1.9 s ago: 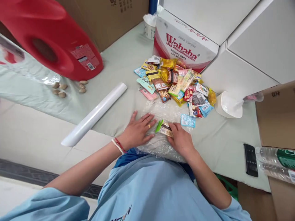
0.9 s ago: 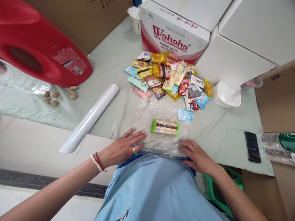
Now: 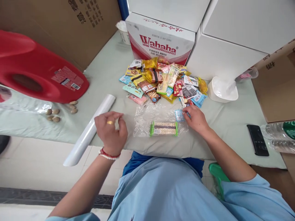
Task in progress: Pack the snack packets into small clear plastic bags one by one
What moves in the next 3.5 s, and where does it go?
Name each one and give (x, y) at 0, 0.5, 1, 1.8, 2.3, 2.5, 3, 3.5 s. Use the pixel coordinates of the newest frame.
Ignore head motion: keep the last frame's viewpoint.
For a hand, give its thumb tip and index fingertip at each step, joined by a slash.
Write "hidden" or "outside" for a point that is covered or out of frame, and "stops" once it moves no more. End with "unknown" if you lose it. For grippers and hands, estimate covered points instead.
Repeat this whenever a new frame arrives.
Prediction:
green-ended cracker packet: (164, 129) (167, 127) (159, 128) (161, 130) (167, 129) (168, 129) (167, 129) (157, 123)
clear plastic bag: (159, 122) (157, 120) (159, 127) (163, 129) (168, 129) (170, 130) (169, 130) (157, 123)
left hand: (124, 120)/(126, 116) (160, 130)/(163, 124) (156, 133)/(159, 136) (156, 129)/(156, 129) (158, 129)/(164, 127) (158, 129)/(165, 128) (163, 129)/(164, 128) (162, 131)/(163, 134)
right hand: (183, 113)/(181, 111) (163, 109)/(164, 109) (166, 134)/(156, 129) (162, 141)/(157, 138) (177, 124)/(174, 113) (188, 130)/(184, 131) (180, 128)/(180, 128) (164, 123)/(162, 124)

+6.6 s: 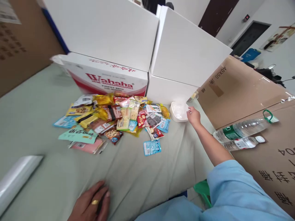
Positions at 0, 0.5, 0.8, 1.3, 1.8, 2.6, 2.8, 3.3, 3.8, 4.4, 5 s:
clear plastic bag: (185, 110) (159, 153) (139, 173) (139, 178) (141, 178) (128, 180) (127, 182) (132, 172) (143, 173) (152, 176) (150, 184)
left hand: (106, 196)/(109, 189) (133, 188)/(130, 182) (138, 180)/(139, 178) (132, 187)/(135, 185) (133, 180)/(133, 177) (118, 174)/(115, 173) (113, 175)/(110, 174) (137, 186)/(134, 190) (151, 184)/(144, 187) (141, 191)/(135, 199) (132, 198)/(127, 205)
right hand: (186, 112)/(188, 108) (162, 151)/(168, 154) (141, 175)/(141, 176) (140, 176)/(144, 175) (145, 173)/(149, 172) (142, 186)/(142, 187) (143, 188)/(140, 189) (140, 187)/(142, 186) (154, 186)/(156, 182) (168, 171)/(169, 169) (161, 172)/(161, 169)

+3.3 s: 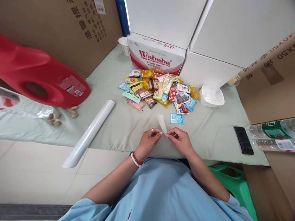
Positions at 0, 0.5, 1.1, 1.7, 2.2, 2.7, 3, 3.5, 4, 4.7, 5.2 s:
clear plastic bag: (162, 125) (170, 128) (175, 133) (173, 138) (170, 134) (170, 133) (156, 132) (165, 131) (169, 130) (163, 135) (165, 134)
left hand: (165, 132)/(161, 136) (174, 135)/(168, 138) (167, 137)/(162, 141) (161, 138)/(157, 142) (145, 133)/(140, 136) (153, 133)/(149, 136) (138, 123)/(132, 124) (162, 131)/(163, 129) (160, 133)/(160, 122) (137, 134)/(145, 129) (153, 125)/(153, 116)
right hand: (166, 135)/(167, 136) (176, 138)/(177, 138) (188, 135)/(188, 137) (182, 135)/(181, 134) (193, 137)/(192, 137) (160, 133)/(161, 133) (177, 118)/(178, 122) (177, 119)/(179, 122) (185, 116)/(186, 120) (187, 125)/(189, 125) (186, 131)/(186, 130)

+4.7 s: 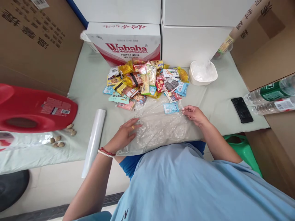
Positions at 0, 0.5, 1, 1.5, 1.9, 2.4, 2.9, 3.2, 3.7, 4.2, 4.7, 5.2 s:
green-ended cracker packet: (145, 85) (145, 85) (145, 84) (156, 113) (157, 122) (156, 122) (156, 123) (156, 123) (156, 123) (158, 119) (151, 125) hidden
green-ended cracker packet: (152, 75) (152, 75) (152, 75) (152, 75) (152, 75) (152, 75) (155, 92) (157, 104) (155, 122) (160, 116) (153, 122) (155, 121)
left hand: (136, 134)/(142, 127) (148, 121)/(147, 112) (149, 123)/(146, 113) (148, 123)/(146, 113) (146, 123)/(145, 114) (145, 124)/(144, 115) (144, 124)/(143, 115) (144, 124)/(143, 115) (144, 124)/(143, 114) (144, 124)/(143, 114) (144, 124)/(143, 115) (139, 147)/(143, 139)
right hand: (181, 113)/(183, 111) (182, 118)/(183, 116) (152, 88)/(154, 89) (165, 115)/(163, 114) (164, 125)/(160, 119) (163, 125)/(160, 119) unknown

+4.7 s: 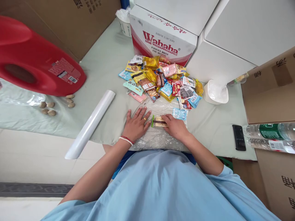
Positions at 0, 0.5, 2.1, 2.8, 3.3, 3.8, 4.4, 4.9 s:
clear plastic bag: (158, 133) (161, 130) (166, 120) (156, 120) (159, 121) (165, 120) (159, 118) (159, 119)
green-ended cracker packet: (159, 122) (163, 122) (165, 121) (160, 120) (160, 121) (165, 120) (160, 118) (159, 119)
left hand: (150, 121)/(152, 111) (139, 142)/(147, 135) (164, 123)/(164, 118) (131, 108)/(134, 106) (154, 118)/(152, 119) (163, 129)/(165, 120) (163, 130)/(167, 123) (159, 118)/(155, 116)
right hand: (165, 127)/(162, 116) (183, 149)/(176, 143) (169, 111)/(167, 112) (164, 126)/(155, 123) (165, 130)/(156, 126) (178, 119)/(179, 116) (166, 116)/(166, 118) (165, 120)/(163, 119)

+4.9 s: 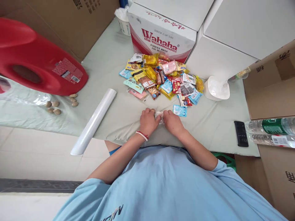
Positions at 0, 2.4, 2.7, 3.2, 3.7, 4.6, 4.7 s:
clear plastic bag: (159, 116) (237, 79) stops
green-ended cracker packet: (159, 116) (237, 79) stops
clear plastic bag: hidden (219, 88) (231, 87) (175, 122) (173, 122) (173, 118) (169, 119)
left hand: (159, 115)/(155, 113) (144, 132)/(148, 130) (142, 130)/(144, 129) (175, 123)/(173, 125) (171, 122)/(169, 126) (171, 123)/(167, 125) (171, 125)/(167, 125)
right hand: (165, 117)/(163, 117) (221, 90)/(221, 88) (231, 89)/(232, 92) (178, 123)/(177, 125) (179, 125)/(176, 124) (176, 126)/(177, 120) (175, 123)/(175, 122)

